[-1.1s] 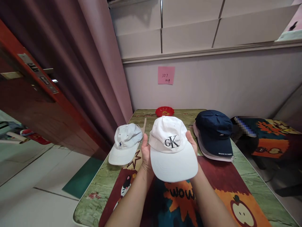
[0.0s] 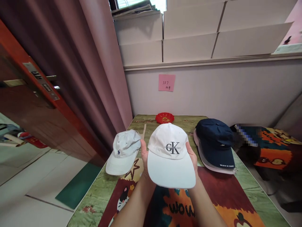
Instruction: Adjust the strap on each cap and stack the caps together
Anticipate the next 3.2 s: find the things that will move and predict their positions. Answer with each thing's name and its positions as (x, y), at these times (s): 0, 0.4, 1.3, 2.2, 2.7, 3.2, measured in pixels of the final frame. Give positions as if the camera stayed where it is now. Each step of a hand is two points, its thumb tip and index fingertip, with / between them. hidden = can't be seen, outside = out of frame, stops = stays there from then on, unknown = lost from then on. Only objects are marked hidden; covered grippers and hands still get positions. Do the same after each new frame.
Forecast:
white cap with CK logo: (170, 153) (176, 153) (157, 148) (223, 120) (217, 135) (219, 140)
left hand: (145, 139)/(169, 133) (158, 141)/(172, 137) (139, 141)/(152, 135) (164, 189)/(166, 189) stops
right hand: (184, 141)/(170, 139) (195, 139)/(177, 135) (183, 151)/(168, 149) (234, 139)/(236, 138) (230, 153)/(233, 154) (235, 156)/(252, 159)

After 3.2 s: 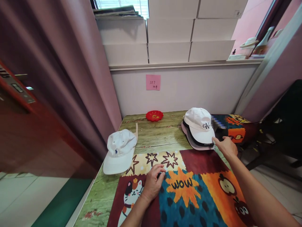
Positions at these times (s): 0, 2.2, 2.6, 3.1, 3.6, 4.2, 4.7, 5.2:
white cap with polo player logo: (120, 150) (124, 149) (124, 144) (155, 145) (169, 150) (167, 151) (169, 136) (169, 142)
left hand: (163, 173)/(166, 174) (117, 138)/(118, 138) (116, 132)/(117, 132) (145, 129)/(144, 130) unknown
right hand: (214, 135)/(224, 135) (167, 142)/(166, 144) (167, 142)/(166, 144) (170, 136)/(159, 138) (182, 129)/(166, 131) (183, 130)/(169, 131) (181, 133)/(180, 127) (182, 137)/(179, 133)

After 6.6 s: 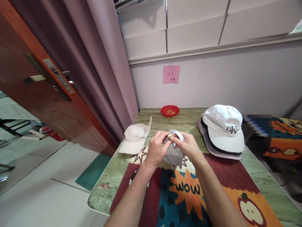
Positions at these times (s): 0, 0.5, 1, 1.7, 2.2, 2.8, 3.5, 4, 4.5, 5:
white cap with polo player logo: (173, 152) (172, 149) (173, 149) (170, 146) (169, 147) stops
left hand: (170, 140)/(172, 136) (164, 141)/(164, 138) (168, 142)/(165, 137) (164, 136)/(164, 134) (164, 136)/(164, 134) (165, 137)/(165, 136) (166, 139)/(166, 137) (166, 140)/(165, 140) (167, 143)/(166, 141) (164, 141)/(164, 139)
right hand: (169, 137)/(171, 139) (181, 130)/(178, 128) (181, 131)/(181, 136) (171, 135)/(171, 140) (170, 136)/(170, 141) (169, 139)/(170, 144) (170, 141)/(170, 144) (171, 143)/(171, 146) (170, 143)/(170, 147) (169, 145)/(170, 148)

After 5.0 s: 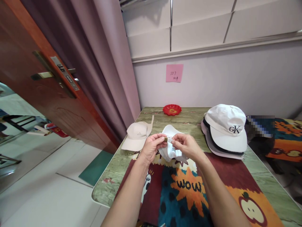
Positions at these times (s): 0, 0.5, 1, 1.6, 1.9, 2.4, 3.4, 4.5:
right hand: (171, 142)/(173, 145) (169, 143)/(170, 139) (169, 143)/(169, 140) (173, 145)/(176, 147) (173, 142)/(175, 145) (172, 140)/(176, 145) (172, 139)/(175, 145) (176, 141)/(177, 146)

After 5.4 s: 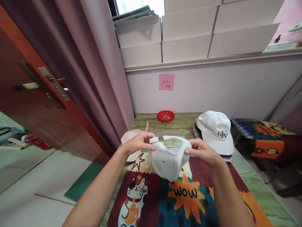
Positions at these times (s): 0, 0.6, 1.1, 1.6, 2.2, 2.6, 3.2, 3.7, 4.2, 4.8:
white cap with polo player logo: (169, 157) (167, 183) (167, 181) (161, 175) (153, 164) (177, 148) (214, 127) (214, 129) (216, 131) (216, 131)
left hand: (156, 150)/(155, 146) (144, 149)/(165, 148) (134, 152)/(157, 145) (131, 150)/(151, 142) unknown
right hand: (184, 153)/(180, 153) (183, 144)/(174, 145) (198, 154)/(174, 144) (193, 152)/(171, 143) (179, 165)/(163, 166) (193, 156)/(193, 146) (227, 139)/(229, 135) (222, 145)/(224, 145) (225, 152)/(223, 156) (171, 143)/(173, 145)

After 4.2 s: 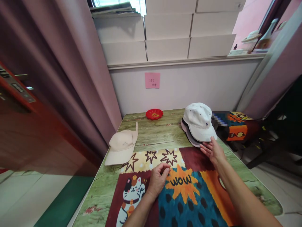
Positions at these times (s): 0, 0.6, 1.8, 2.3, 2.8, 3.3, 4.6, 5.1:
beige cap: (121, 146) (121, 146) (125, 145) (153, 144) (160, 150) (164, 135) (165, 151) (163, 150)
left hand: (169, 168)/(171, 168) (169, 171)/(172, 170) (130, 144)/(116, 133) (156, 147)/(142, 125) (141, 130)/(154, 142) (151, 126)/(150, 126) (159, 141)/(161, 135) (156, 141)/(159, 137)
right hand: (209, 139)/(208, 142) (163, 138)/(165, 140) (164, 139)/(166, 141) (162, 133)/(159, 131) (171, 132)/(167, 132) (177, 133)/(177, 127) (160, 141)/(161, 138) (163, 133)/(161, 138)

